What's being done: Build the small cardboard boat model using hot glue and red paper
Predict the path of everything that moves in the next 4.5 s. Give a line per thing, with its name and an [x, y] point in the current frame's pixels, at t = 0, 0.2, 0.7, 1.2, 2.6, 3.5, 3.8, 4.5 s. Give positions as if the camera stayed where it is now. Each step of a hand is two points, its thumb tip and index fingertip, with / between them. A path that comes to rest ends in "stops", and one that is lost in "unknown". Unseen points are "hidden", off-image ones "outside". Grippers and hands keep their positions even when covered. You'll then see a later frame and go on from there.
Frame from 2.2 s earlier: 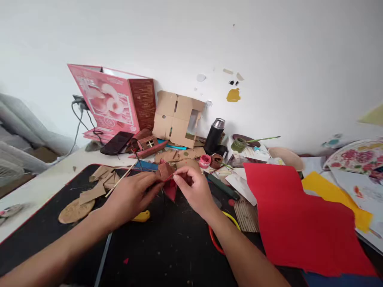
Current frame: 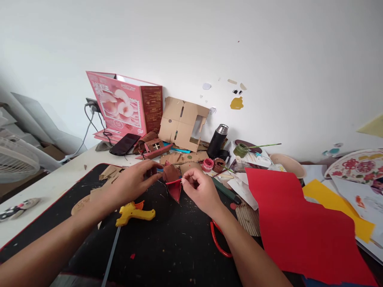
left hand: [162, 173]/[162, 170] [168, 178]/[172, 168] [171, 178]/[176, 168] [171, 182]/[178, 176] stops
right hand: [182, 181]/[184, 182] [183, 189]/[183, 189] [183, 186]/[182, 187] [181, 185]/[180, 185] [180, 182]/[181, 182] stops

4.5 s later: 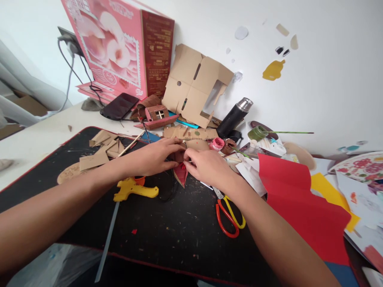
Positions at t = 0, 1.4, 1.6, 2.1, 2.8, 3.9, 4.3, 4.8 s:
left hand: [179, 163]/[185, 157] [183, 162]/[186, 157] [180, 164]/[185, 157] [180, 163]/[188, 152] [178, 165]/[185, 156] [179, 164]/[187, 154] [179, 164]/[187, 153] [179, 163]/[189, 148]
right hand: [186, 160]/[187, 161] [185, 162]/[185, 162] [186, 162]/[185, 162] [188, 164]/[188, 165] [186, 162]/[187, 165] [191, 165]/[191, 169] [187, 162]/[188, 164] [185, 163]/[188, 165]

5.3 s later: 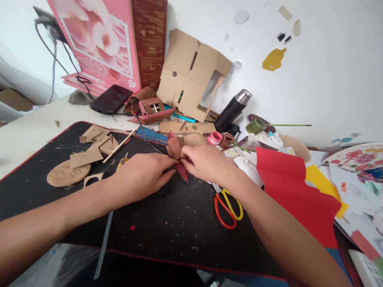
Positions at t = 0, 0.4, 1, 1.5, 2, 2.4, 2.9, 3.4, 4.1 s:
left hand: [172, 171]/[176, 168] [174, 173]/[177, 167] [176, 175]/[176, 171] [175, 174]/[178, 166] [175, 174]/[179, 167] [174, 154]/[180, 141] [178, 160]/[186, 152] stops

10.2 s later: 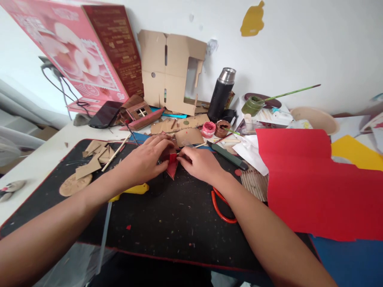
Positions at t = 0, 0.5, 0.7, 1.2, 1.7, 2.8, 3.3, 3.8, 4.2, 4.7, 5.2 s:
left hand: [168, 159]/[175, 149] [169, 159]/[175, 149] [169, 160]/[176, 149] [174, 156]/[175, 148] [173, 154]/[174, 149] [174, 149]/[173, 148] [175, 149]/[174, 148] [177, 149]/[173, 147] [178, 150]/[174, 148] [174, 149]/[173, 148] [175, 148]/[174, 148]

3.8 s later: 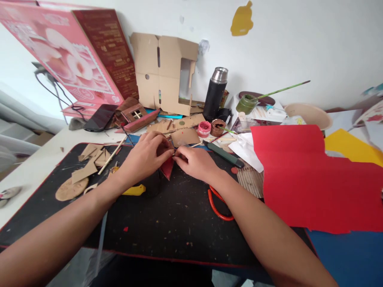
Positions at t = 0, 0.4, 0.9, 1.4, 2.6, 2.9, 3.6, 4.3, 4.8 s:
left hand: [173, 149]/[169, 148] [174, 150]/[169, 149] [169, 149]/[169, 148] [170, 148]/[170, 148] [168, 160]/[172, 149] stops

